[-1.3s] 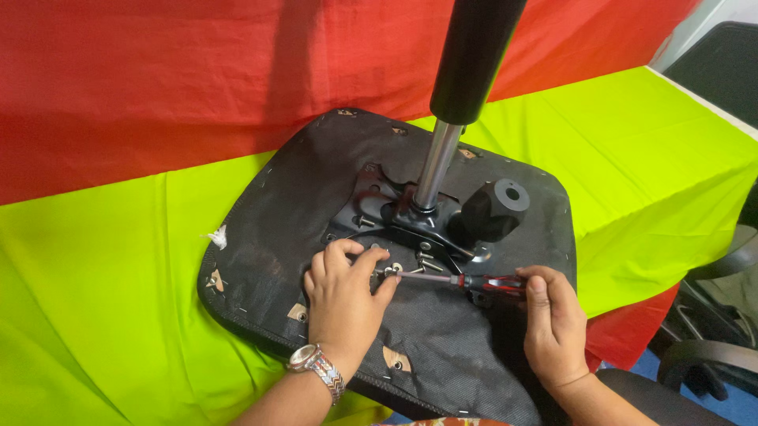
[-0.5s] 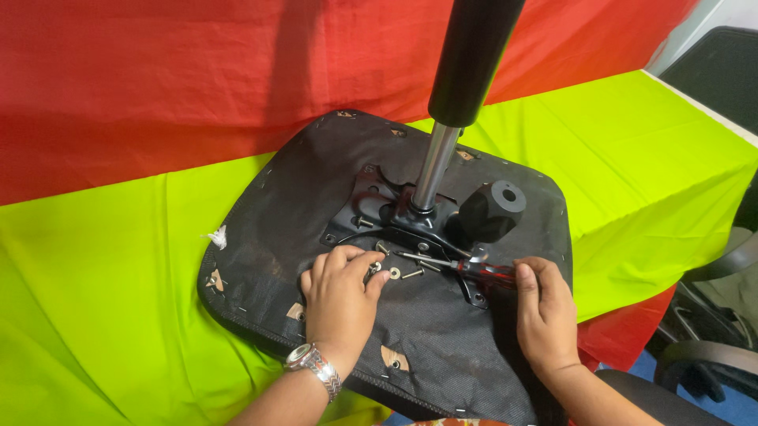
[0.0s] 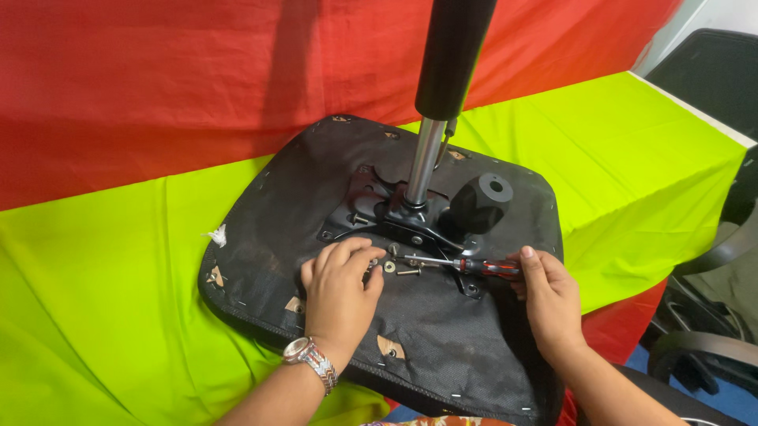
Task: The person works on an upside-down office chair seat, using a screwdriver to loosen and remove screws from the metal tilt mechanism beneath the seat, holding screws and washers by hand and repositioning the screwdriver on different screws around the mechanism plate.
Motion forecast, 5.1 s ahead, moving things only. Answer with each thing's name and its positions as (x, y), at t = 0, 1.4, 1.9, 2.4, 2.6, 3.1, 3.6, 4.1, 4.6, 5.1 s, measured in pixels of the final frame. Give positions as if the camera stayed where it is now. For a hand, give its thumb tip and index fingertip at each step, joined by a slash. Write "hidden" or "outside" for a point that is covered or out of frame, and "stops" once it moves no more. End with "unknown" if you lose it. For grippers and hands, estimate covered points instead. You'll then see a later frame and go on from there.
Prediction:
red and black screwdriver: (471, 266) (520, 272) (521, 266) (461, 273) (451, 269) (452, 277) (491, 274) (523, 280) (535, 280) (531, 282)
silver screw: (373, 264) (462, 281) (417, 267) (385, 265) (390, 272) (388, 263) (429, 282) (431, 266) (461, 276) (462, 288)
silver washer: (390, 266) (390, 266) hidden hidden hidden (412, 269) (445, 288) (433, 267) (451, 277) (470, 286)
left hand: (380, 270)/(380, 254) (463, 291)/(457, 278) (426, 272)/(412, 263) (386, 272)/(387, 261) (390, 277)/(389, 268) (405, 265)/(395, 262) (440, 288)/(431, 276) (441, 270)/(436, 259) (473, 281)/(467, 273) (461, 271)/(463, 257)
right hand: (528, 251)/(508, 262) (587, 256)/(568, 271) (583, 248)/(568, 260) (503, 285)/(500, 278) (487, 290)/(497, 283) (473, 304)/(487, 275) (527, 282)/(518, 274) (562, 283)/(556, 278) (576, 283)/(565, 276) (573, 289)/(561, 284)

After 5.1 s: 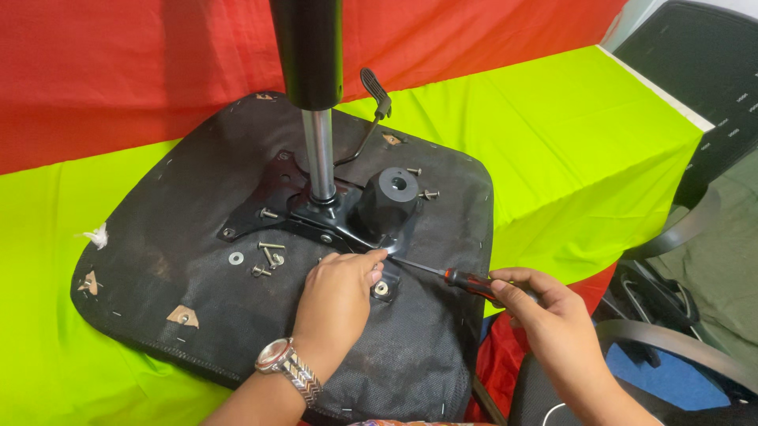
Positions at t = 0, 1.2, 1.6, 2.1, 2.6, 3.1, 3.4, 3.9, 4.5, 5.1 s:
red and black screwdriver: (462, 279) (463, 282) (466, 281) (463, 288) (452, 286) (442, 282) (438, 281) (421, 269) (416, 251) (406, 257)
left hand: (380, 270)/(386, 254) (386, 290)/(386, 280) (383, 294)/(389, 281) (391, 299)/(387, 283) (396, 300)/(387, 287) (395, 298)/(387, 282) (396, 299)/(389, 283) (395, 302)/(391, 280) (390, 296)/(385, 280) (389, 302)/(379, 285)
right hand: (501, 289)/(493, 282) (502, 290)/(494, 279) (507, 282)/(501, 269) (498, 298)/(496, 279) (481, 294)/(488, 279) (469, 287)/(474, 267) (459, 292)/(468, 263) (433, 266)/(445, 239) (399, 271)/(403, 226) (399, 278)/(385, 213)

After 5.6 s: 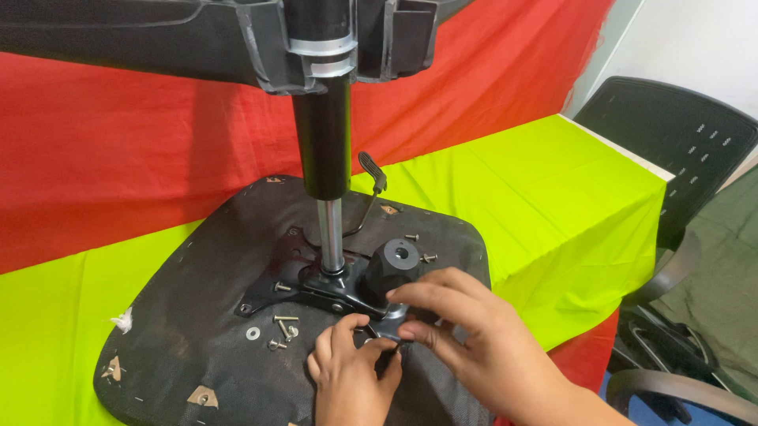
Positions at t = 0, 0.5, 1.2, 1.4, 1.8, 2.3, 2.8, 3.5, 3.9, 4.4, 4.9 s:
right hand: (402, 336)/(392, 294) (419, 311)/(419, 274) (419, 321)/(402, 268) (419, 310)/(418, 275) (408, 317)/(388, 263) (416, 305)/(413, 266) (415, 321)/(403, 279) (417, 329)/(412, 274) (414, 316)/(409, 265) (434, 315)/(435, 281) (426, 308)/(425, 272)

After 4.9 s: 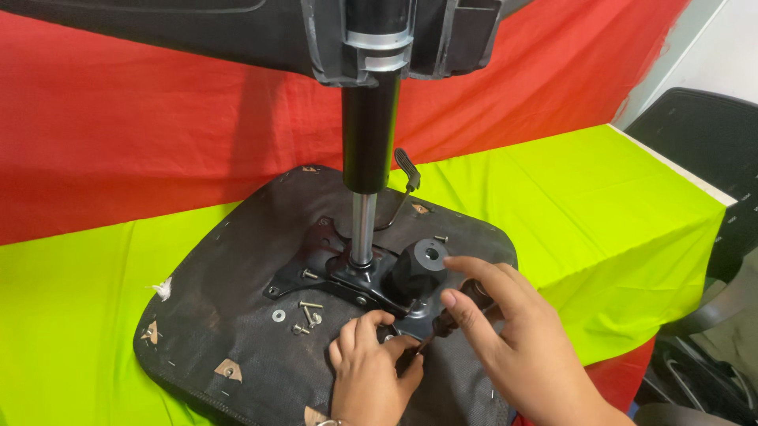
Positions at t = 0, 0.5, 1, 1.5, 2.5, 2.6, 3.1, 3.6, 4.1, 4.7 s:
left hand: (419, 367)/(414, 342) (420, 366)/(415, 343) (419, 368)/(415, 345) (420, 369)/(417, 344) (420, 367)/(416, 345) (422, 368)/(416, 347) (428, 359)/(416, 349) stops
right hand: (450, 305)/(451, 269) (444, 318)/(452, 280) (451, 323)/(461, 299) (456, 307)/(467, 285) (448, 310)/(453, 259) (455, 302)/(458, 253) (461, 314)/(451, 271) (445, 309)/(447, 268) (464, 289)/(450, 253) (442, 318)/(441, 285)

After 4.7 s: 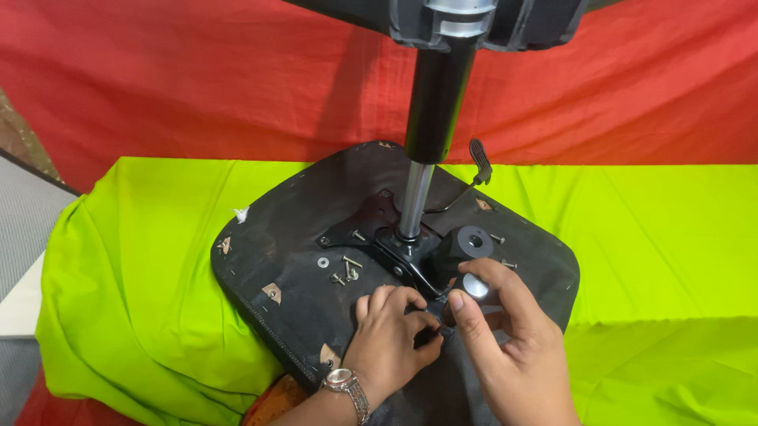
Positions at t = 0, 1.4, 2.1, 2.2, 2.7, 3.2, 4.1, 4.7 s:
red and black screwdriver: (451, 310) (457, 306) (463, 293) (464, 295) (456, 289) (455, 300) (460, 305) (453, 300)
right hand: (455, 300)/(465, 272) (462, 294)/(470, 268) (475, 272)/(482, 242) (471, 272)/(494, 248) (474, 270)/(472, 228) (475, 297)/(470, 246) (469, 282)/(485, 241) (469, 281)/(466, 250)

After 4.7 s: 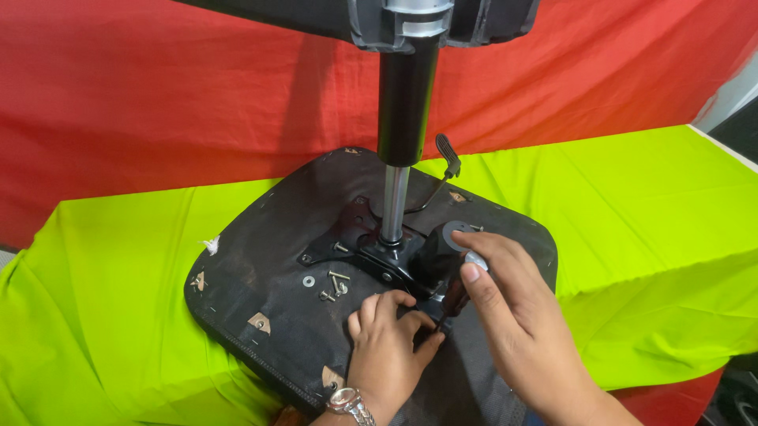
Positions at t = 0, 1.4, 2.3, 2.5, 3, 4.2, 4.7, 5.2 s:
red and black screwdriver: (456, 296) (471, 295) (453, 298) (457, 300) (460, 304) (466, 270) (472, 291) (466, 286)
right hand: (468, 274)/(460, 243) (472, 238)/(478, 248) (438, 284)/(428, 254) (440, 256)/(458, 251) (436, 248)/(453, 280) (443, 250)/(455, 210) (447, 258)/(473, 265) (474, 251)/(462, 235)

